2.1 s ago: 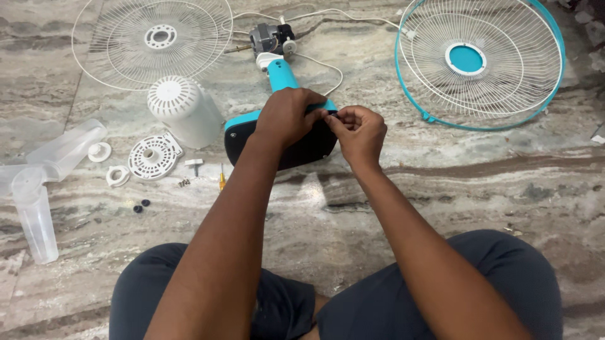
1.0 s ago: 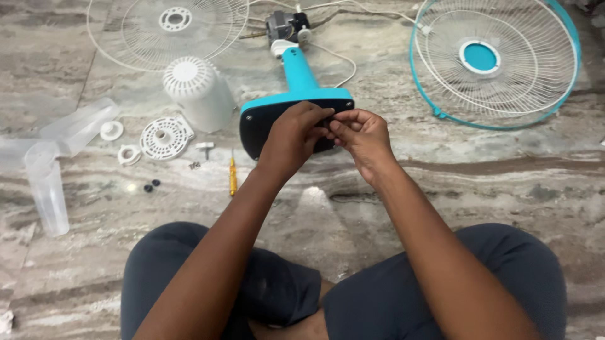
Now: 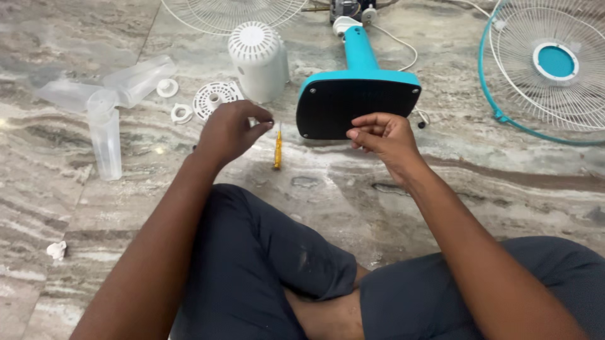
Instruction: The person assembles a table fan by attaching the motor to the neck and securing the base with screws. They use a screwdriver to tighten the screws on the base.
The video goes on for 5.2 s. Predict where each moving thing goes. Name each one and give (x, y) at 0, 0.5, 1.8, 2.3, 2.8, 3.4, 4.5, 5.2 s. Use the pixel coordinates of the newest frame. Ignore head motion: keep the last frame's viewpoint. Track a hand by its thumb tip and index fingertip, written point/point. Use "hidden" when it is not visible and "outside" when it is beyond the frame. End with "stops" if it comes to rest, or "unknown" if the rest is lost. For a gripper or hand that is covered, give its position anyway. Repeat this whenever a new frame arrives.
turquoise fan stand with black base and motor: (360, 77) (360, 77) (360, 77) (360, 77) (351, 75) (351, 73) (354, 66) (357, 67)
black rubber foot: (271, 123) (186, 147) hidden (201, 156) stops
black rubber foot: (422, 125) (422, 125) (422, 125) (422, 125) (422, 125) (422, 125) (422, 125) (340, 132)
left hand: (270, 128)/(270, 121) (187, 150)/(183, 143) (201, 140)/(193, 138) (335, 107)/(330, 67) (367, 115)/(385, 73) (349, 95)/(382, 68) (348, 109)/(385, 87) (336, 138)/(337, 120)
right hand: (351, 135)/(354, 124) (345, 145)/(346, 138) (342, 145)/(342, 139) (357, 136)/(358, 134) (397, 122)/(402, 121) (379, 133)/(377, 134) (403, 132)/(417, 120) (343, 137)/(347, 127)

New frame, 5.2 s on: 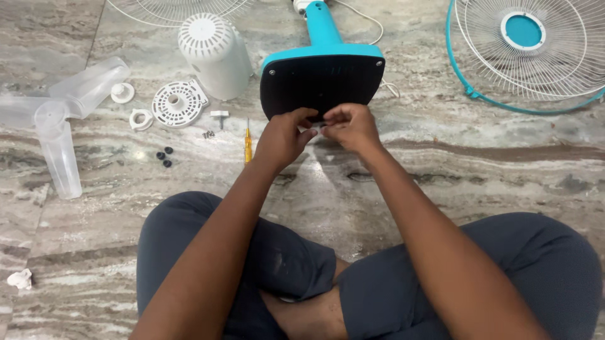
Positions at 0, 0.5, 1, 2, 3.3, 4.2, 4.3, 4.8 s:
yellow screwdriver: (248, 144) (248, 144) (248, 144) (248, 144) hidden (312, 116) (317, 117) (306, 106)
black rubber foot: (320, 125) (312, 126) (277, 133) (180, 153) stops
left hand: (315, 132)/(315, 113) (311, 136)/(316, 117) (277, 138)/(278, 128) (185, 158)/(181, 152) (257, 141)/(257, 137) (305, 113)/(299, 99) (283, 95)/(269, 72) (298, 95)/(297, 61)
right hand: (323, 130)/(326, 119) (314, 133)/(320, 120) (308, 139)/(312, 129) (307, 157)/(305, 150) (307, 155)/(305, 148) (317, 130)/(311, 128) (319, 135)/(318, 133) (312, 131)/(318, 121)

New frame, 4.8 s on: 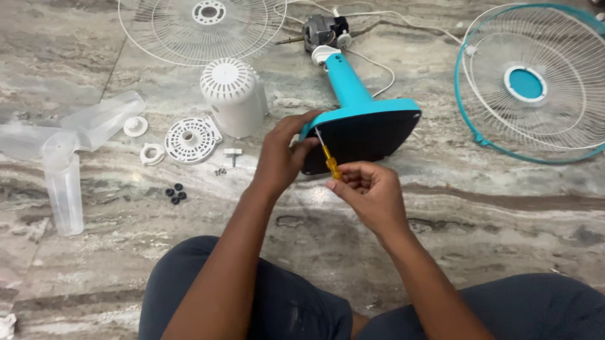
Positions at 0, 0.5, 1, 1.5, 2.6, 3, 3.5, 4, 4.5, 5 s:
yellow screwdriver: (331, 162) (338, 166) (338, 166) (341, 167) (336, 168) (340, 169) (335, 168) (346, 167) stops
right hand: (330, 183)/(336, 171) (340, 181)/(343, 178) (339, 178)/(340, 177) (352, 173)/(345, 180) (344, 175)/(336, 183) (351, 171)/(340, 179) (337, 181)/(335, 179) (340, 171)/(346, 168) (345, 175)/(337, 167) (337, 173)/(347, 160)

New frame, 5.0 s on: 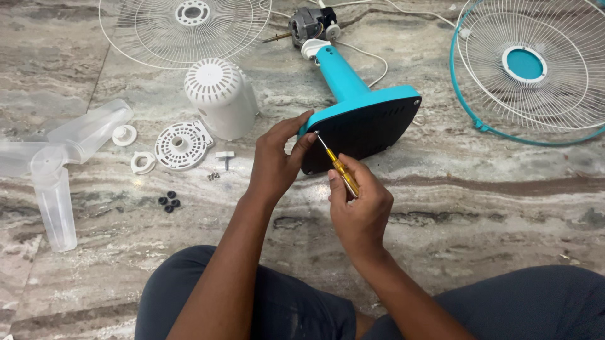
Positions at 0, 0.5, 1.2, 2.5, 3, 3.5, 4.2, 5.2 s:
right hand: (330, 171)/(340, 156) (340, 171)/(340, 156) (344, 169)/(340, 157) (334, 177)/(339, 160) (335, 173)/(341, 162) (333, 173)/(347, 156) (336, 173)/(341, 161) (344, 171)/(338, 152)

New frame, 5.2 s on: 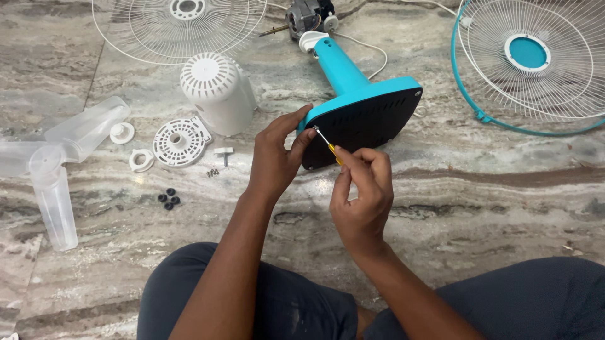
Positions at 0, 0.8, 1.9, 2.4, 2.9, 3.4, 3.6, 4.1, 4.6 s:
yellow screwdriver: (340, 159) (361, 150) (357, 149) stops
small silver screw: (316, 127) (316, 127) (320, 127) (320, 127) (320, 127) (319, 127) (320, 128) (337, 140) (339, 152)
left hand: (315, 131)/(311, 104) (317, 131)/(305, 119) (318, 132)/(316, 122) (318, 132)/(313, 127) (318, 133)/(312, 127) (318, 133)/(310, 128) (319, 133)/(310, 127) (334, 142)/(326, 139) (337, 157)/(333, 149)
right hand: (345, 166)/(338, 147) (364, 162)/(378, 133) (349, 159)/(332, 150) (347, 161)/(331, 151) (345, 161)/(330, 153) (345, 161)/(330, 152) (345, 161)/(330, 152) (346, 151)/(337, 144) (341, 153)/(338, 144)

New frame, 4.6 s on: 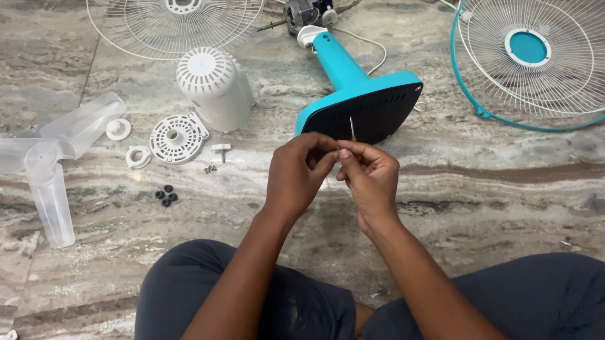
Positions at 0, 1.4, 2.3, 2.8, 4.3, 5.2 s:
yellow screwdriver: (354, 144) (349, 151) (354, 157) (333, 166) (243, 165) (241, 164)
small silver screw: (338, 150) (331, 151) (331, 161) (312, 171) hidden hidden
left hand: (336, 155)/(332, 148) (331, 155)/(335, 143) (289, 162)/(294, 151) (219, 186)/(222, 177) (213, 187)/(207, 182) (213, 184)/(210, 181)
right hand: (340, 152)/(337, 143) (333, 156)/(331, 151) (335, 159)/(333, 156) (314, 171)/(312, 168) (234, 182)/(233, 178) (229, 179)/(230, 177)

